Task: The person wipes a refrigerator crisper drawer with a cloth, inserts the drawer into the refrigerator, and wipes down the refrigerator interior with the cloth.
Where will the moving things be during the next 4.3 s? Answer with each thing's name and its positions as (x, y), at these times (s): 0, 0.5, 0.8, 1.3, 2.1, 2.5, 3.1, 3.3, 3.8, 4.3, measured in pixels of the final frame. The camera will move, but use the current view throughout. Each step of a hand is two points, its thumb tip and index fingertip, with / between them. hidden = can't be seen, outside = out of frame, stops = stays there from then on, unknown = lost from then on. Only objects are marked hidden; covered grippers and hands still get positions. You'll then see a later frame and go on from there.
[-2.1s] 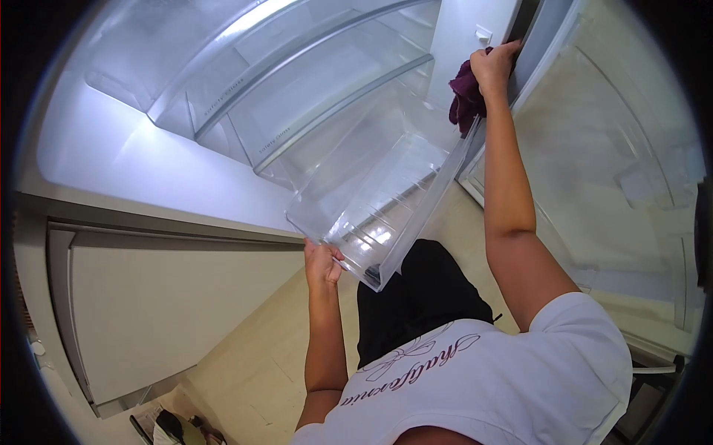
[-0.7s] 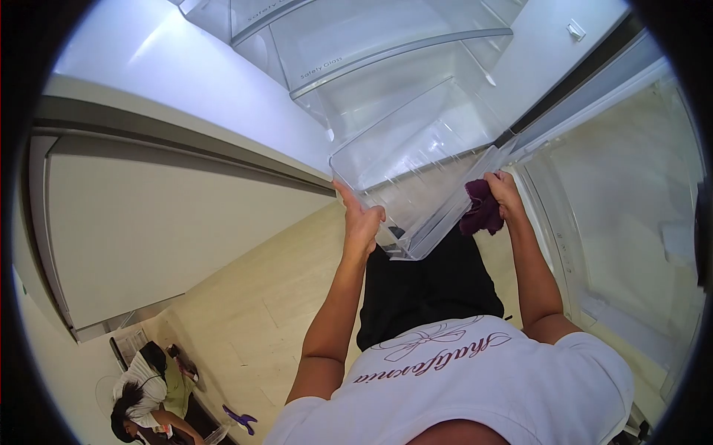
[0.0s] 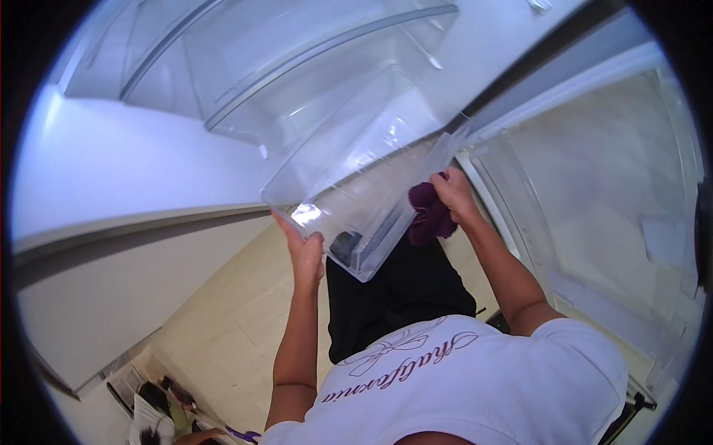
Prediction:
clear plastic crisper drawer: (365, 178) (371, 174) (367, 175) (368, 190) (361, 186) (353, 199) (358, 198) (361, 192) (364, 197) (363, 234)
dark purple cloth: (429, 214) (516, 240) (517, 230) (514, 229) (417, 257) (430, 259) (425, 263) (426, 262) (408, 284) (408, 314)
left hand: (318, 237)/(274, 211) (320, 244)/(278, 210) (318, 244)/(277, 210) (307, 268)/(275, 238) (310, 256)/(271, 223) (303, 265)/(245, 232) (311, 279)/(271, 250) (311, 279)/(269, 250) (350, 282)/(294, 247) (439, 222)/(427, 210)
right hand: (433, 176)/(434, 181) (548, 222)/(517, 215) (534, 218)/(524, 208) (537, 216)/(518, 208) (408, 221)/(405, 211) (427, 222)/(417, 205) (416, 221)/(415, 225) (418, 216)/(417, 221) (406, 235)/(419, 221) (394, 273)/(411, 240)

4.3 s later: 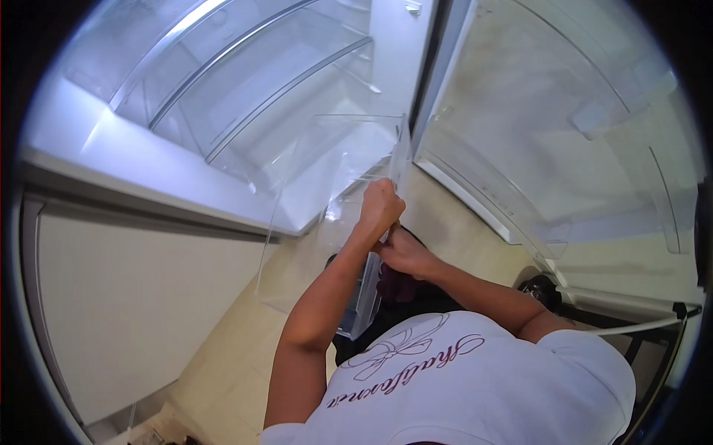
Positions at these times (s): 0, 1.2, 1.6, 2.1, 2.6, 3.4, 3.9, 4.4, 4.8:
clear plastic crisper drawer: (336, 220) (330, 237) (337, 244) (333, 241) (334, 233) (321, 254) (340, 243) (338, 234) (334, 236)
dark purple cloth: (396, 284) (404, 191) (411, 191) (409, 194) (404, 192) (412, 247) (472, 254) (462, 249) (409, 264)
left hand: (398, 196)/(387, 191) (111, 180)/(58, 212) (103, 221)/(57, 260) (106, 217)/(60, 254) (256, 292)/(225, 286) (287, 340)/(256, 316) (297, 322)/(270, 291) (296, 292)/(269, 264) (297, 299)/(270, 267)
right hand: (368, 242)/(380, 219) (364, 201)/(366, 173) (369, 197)/(377, 166) (372, 191)/(384, 166) (371, 190)/(378, 169) (392, 238)/(391, 212) (476, 213)/(478, 201) (468, 220)/(470, 206) (400, 220)/(405, 235)

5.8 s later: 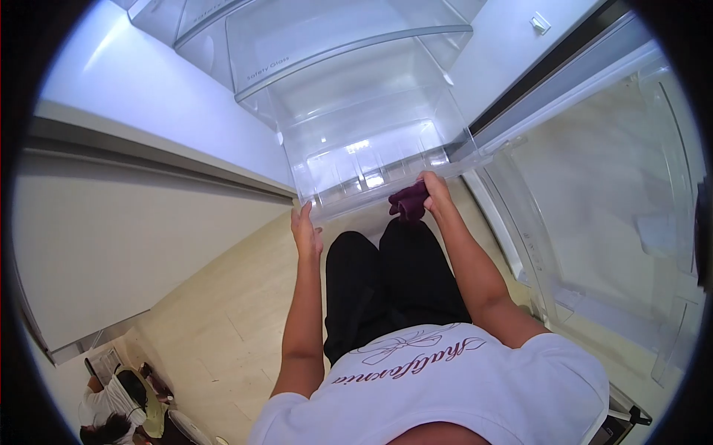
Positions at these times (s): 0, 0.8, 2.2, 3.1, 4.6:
clear plastic crisper drawer: (373, 150) (365, 113) (380, 136) (382, 134) (362, 128)
dark purple cloth: (409, 201) (398, 158) (421, 145) (423, 141) (421, 113)
left hand: (310, 205)/(298, 205) (340, 145)/(351, 160) (392, 151)/(386, 149) (392, 152)/(388, 148) (387, 158)/(384, 160)
right hand: (418, 173)/(418, 175) (405, 119)/(406, 136) (448, 136)/(432, 129) (449, 133)/(433, 123) (399, 114)/(410, 100)

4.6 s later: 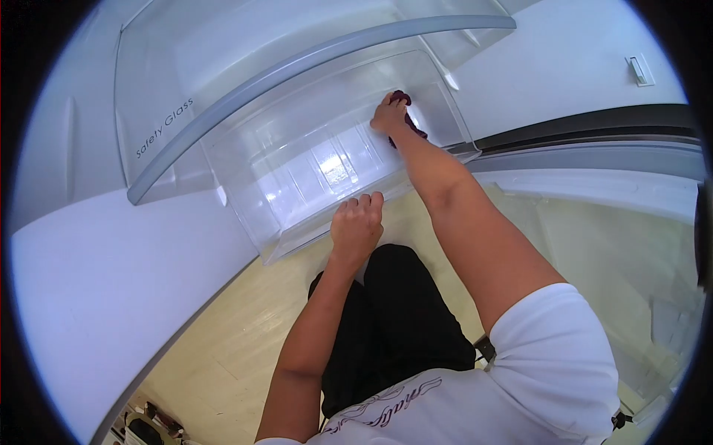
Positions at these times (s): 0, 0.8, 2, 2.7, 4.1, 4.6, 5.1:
clear plastic crisper drawer: (334, 161) (336, 160) (332, 158) (329, 159) (334, 150) (338, 128) (340, 127)
dark purple cloth: (403, 113) (398, 131) (329, 170) (279, 205) (443, 158) (362, 167) (280, 221)
left hand: (373, 203)/(370, 207) (371, 202)/(370, 206) (367, 182)/(362, 179) (337, 202)/(332, 194) (327, 207)/(356, 181) (311, 181)/(340, 152) (319, 186)/(336, 156)
right hand: (375, 116)/(389, 96) (382, 121)/(390, 101) (356, 181)/(349, 169) (285, 212)/(275, 209) (456, 161)/(444, 151) (364, 159)/(355, 153) (302, 198)/(292, 192)

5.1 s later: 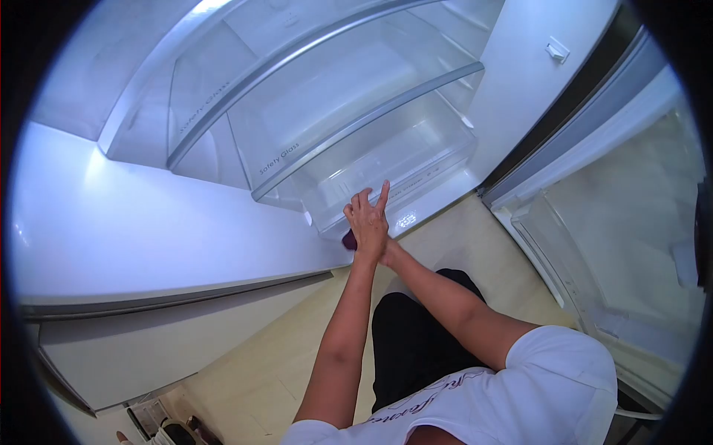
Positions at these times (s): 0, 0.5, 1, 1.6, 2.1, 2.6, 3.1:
dark purple cloth: (351, 239) (516, 181) (562, 28) (564, 25) outside outside (217, 108)
left hand: (377, 207)/(386, 183) (191, 308)/(130, 384) (168, 287)/(104, 344) (173, 278)/(112, 318) (173, 271)/(115, 306) (178, 265)/(121, 308) (174, 295)/(119, 326)
right hand: (368, 221)/(360, 218) (510, 194)/(530, 172) (566, 49)/(616, 40) (561, 47)/(606, 35) outside outside (228, 113)/(231, 74)

